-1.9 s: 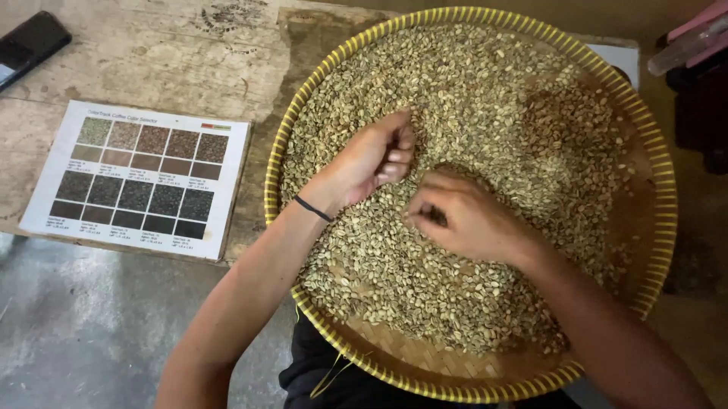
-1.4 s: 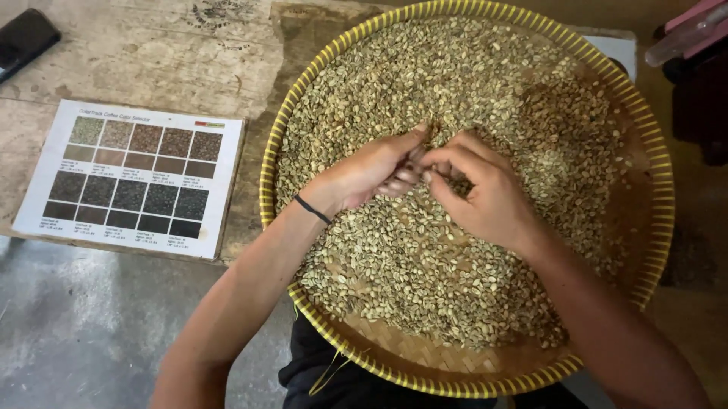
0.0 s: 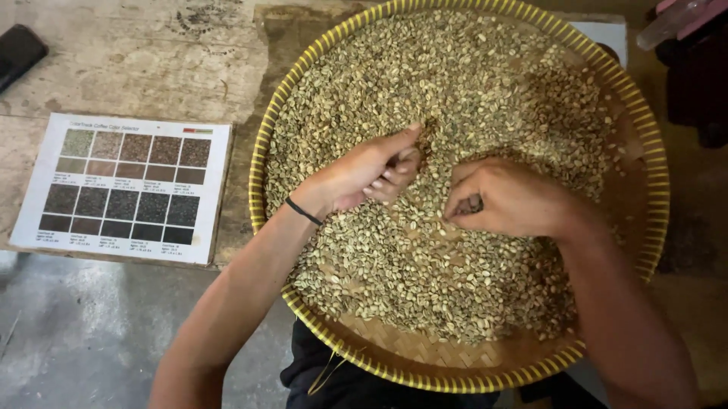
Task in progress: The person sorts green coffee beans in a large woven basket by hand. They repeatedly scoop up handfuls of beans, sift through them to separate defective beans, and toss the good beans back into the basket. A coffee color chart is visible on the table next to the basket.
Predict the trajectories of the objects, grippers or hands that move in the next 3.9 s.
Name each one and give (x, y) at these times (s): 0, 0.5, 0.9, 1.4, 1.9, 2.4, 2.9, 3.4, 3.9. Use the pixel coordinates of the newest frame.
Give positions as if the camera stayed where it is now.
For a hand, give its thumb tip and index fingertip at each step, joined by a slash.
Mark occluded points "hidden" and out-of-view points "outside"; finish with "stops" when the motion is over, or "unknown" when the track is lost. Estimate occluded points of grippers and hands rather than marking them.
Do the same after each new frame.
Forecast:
left hand: (418, 125)/(401, 170) (420, 128)/(422, 172) (423, 127)/(450, 185) (417, 124)/(400, 156) (425, 132)/(446, 179) (424, 126)/(404, 165) (423, 131)/(419, 167) (423, 131)/(432, 168) (422, 129)/(442, 178)
right hand: (458, 221)/(456, 218) (453, 226)/(462, 230) (437, 185)/(436, 181) (465, 197)/(461, 201) (454, 185)/(449, 181) (460, 205)/(461, 207) (458, 208)/(478, 210) (467, 201)/(476, 198) (461, 185)/(466, 187)

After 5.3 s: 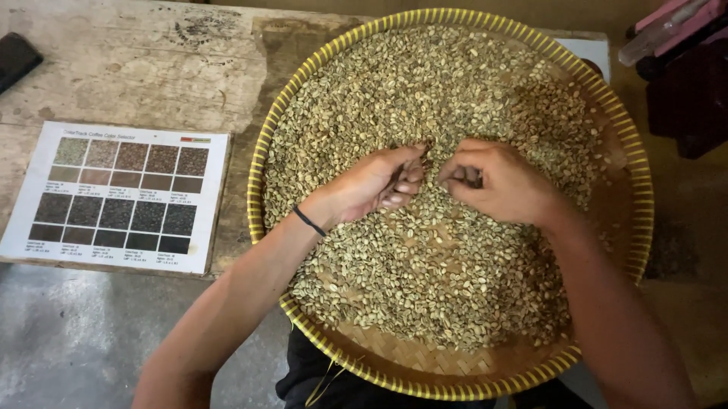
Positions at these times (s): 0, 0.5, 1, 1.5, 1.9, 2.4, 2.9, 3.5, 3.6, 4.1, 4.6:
handful of dark defective coffee beans: (400, 176) (407, 200) (405, 198) (405, 188) (394, 184) hidden hidden (414, 196) (418, 198) hidden hidden
left hand: (421, 145)/(415, 176) (429, 146)/(447, 204) (425, 148)/(445, 203) (420, 138)/(446, 188) (420, 143)/(417, 174) (420, 144)/(405, 173) (425, 148)/(418, 179) (428, 145)/(451, 190) (431, 147)/(458, 195) (420, 150)/(404, 177) (421, 146)/(412, 175)
right hand: (451, 186)/(447, 184) (440, 186)/(435, 190) (445, 176)/(442, 178) (452, 175)/(446, 171) (475, 170)/(466, 172) (471, 207)/(474, 202) (478, 197)/(478, 201) (449, 188)/(454, 192) (446, 186)/(437, 190) (495, 207)/(489, 209) (489, 198)/(492, 204)

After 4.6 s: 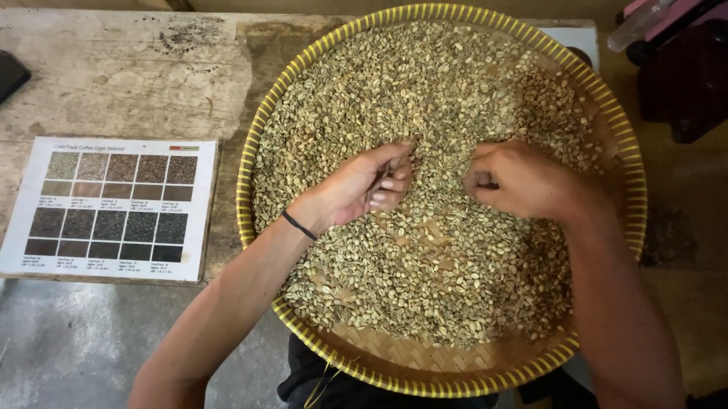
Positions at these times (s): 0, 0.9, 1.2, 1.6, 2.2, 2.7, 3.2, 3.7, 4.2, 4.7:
handful of dark defective coffee beans: hidden (390, 184) hidden hidden hidden hidden hidden hidden (348, 199) (340, 196)
left hand: (406, 144)/(399, 174) (392, 133)/(419, 169) (323, 92)/(312, 121) (325, 165)/(324, 183) (311, 188)/(310, 201) (316, 193)/(316, 195) (319, 191)/(320, 196) (347, 173)/(364, 183) (350, 146)/(378, 180) (316, 142)/(303, 174)
right hand: (478, 193)/(482, 199) (453, 147)/(432, 147) (455, 128)/(455, 99) (390, 188)/(385, 139) (397, 279)/(360, 273) (392, 181)/(385, 171) (384, 186)/(376, 179) (381, 183)/(376, 177) (367, 189)/(365, 183) (384, 176)/(379, 169)

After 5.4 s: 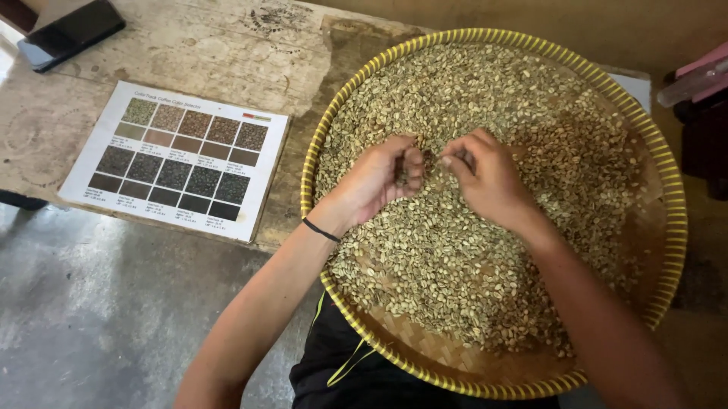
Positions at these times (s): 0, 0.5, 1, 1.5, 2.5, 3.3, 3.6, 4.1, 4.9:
handful of dark defective coffee beans: (400, 175) hidden hidden hidden hidden hidden hidden (445, 148) hidden
left hand: (412, 138)/(422, 160) (401, 128)/(391, 156) (398, 127)/(389, 152) (401, 128)/(393, 152) (371, 106)/(354, 138) (379, 112)/(365, 145) (398, 107)/(384, 140) (458, 118)/(464, 128) (407, 100)/(396, 126)
right hand: (448, 161)/(443, 161) (463, 161)/(456, 155) (440, 178)/(441, 172) (438, 182)/(442, 180) (396, 233)/(376, 235) (482, 149)/(480, 139) (505, 158)/(501, 152) (497, 153)/(498, 150) (448, 183)/(445, 180)

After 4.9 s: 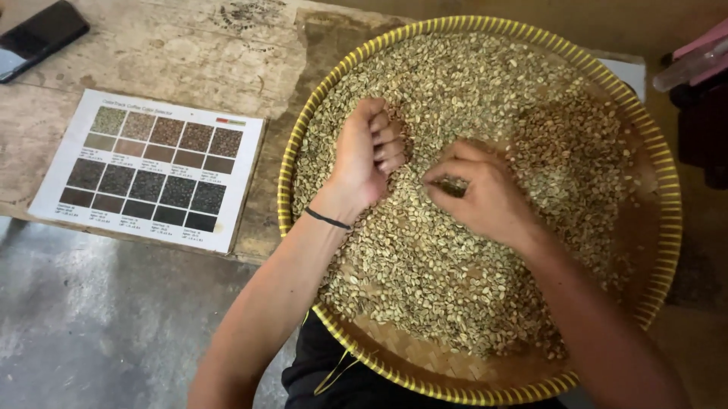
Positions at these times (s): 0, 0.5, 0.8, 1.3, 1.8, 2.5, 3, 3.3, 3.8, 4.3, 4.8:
left hand: (381, 100)/(370, 128) (393, 107)/(383, 134) (398, 110)/(393, 132) (428, 122)/(447, 148) (338, 90)/(339, 119) (360, 97)/(371, 119) (438, 145)/(434, 160) (439, 163)/(437, 166) (434, 155)/(434, 158) (410, 124)/(411, 125) (394, 115)/(403, 116)
right hand: (427, 187)/(424, 183) (429, 185)/(430, 182) (440, 177)/(433, 179) (451, 152)/(443, 151) (387, 230)/(359, 218) (532, 103)/(516, 97) (497, 136)/(489, 132) (468, 196)/(460, 193) (467, 194)/(462, 191) (458, 195)/(458, 195) (593, 91)/(579, 76)

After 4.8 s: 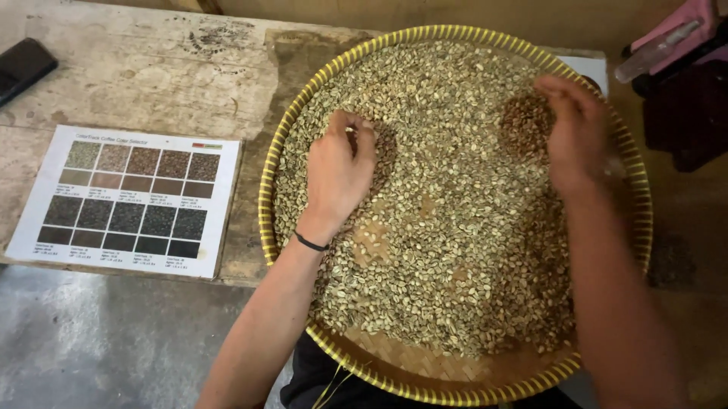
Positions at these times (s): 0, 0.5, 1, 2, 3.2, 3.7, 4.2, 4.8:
left hand: (362, 129)/(372, 129) (363, 122)/(369, 125) (374, 141)/(374, 140) (357, 132)/(357, 129) (575, 199)/(575, 183) (597, 264)/(645, 237) (614, 276)/(660, 244) (565, 314)/(605, 295)
right hand: (551, 92)/(537, 78) (431, 157)/(434, 110) (400, 248)/(374, 204) (472, 213)/(454, 209) (456, 178)/(435, 173) (496, 211)/(477, 202) outside outside

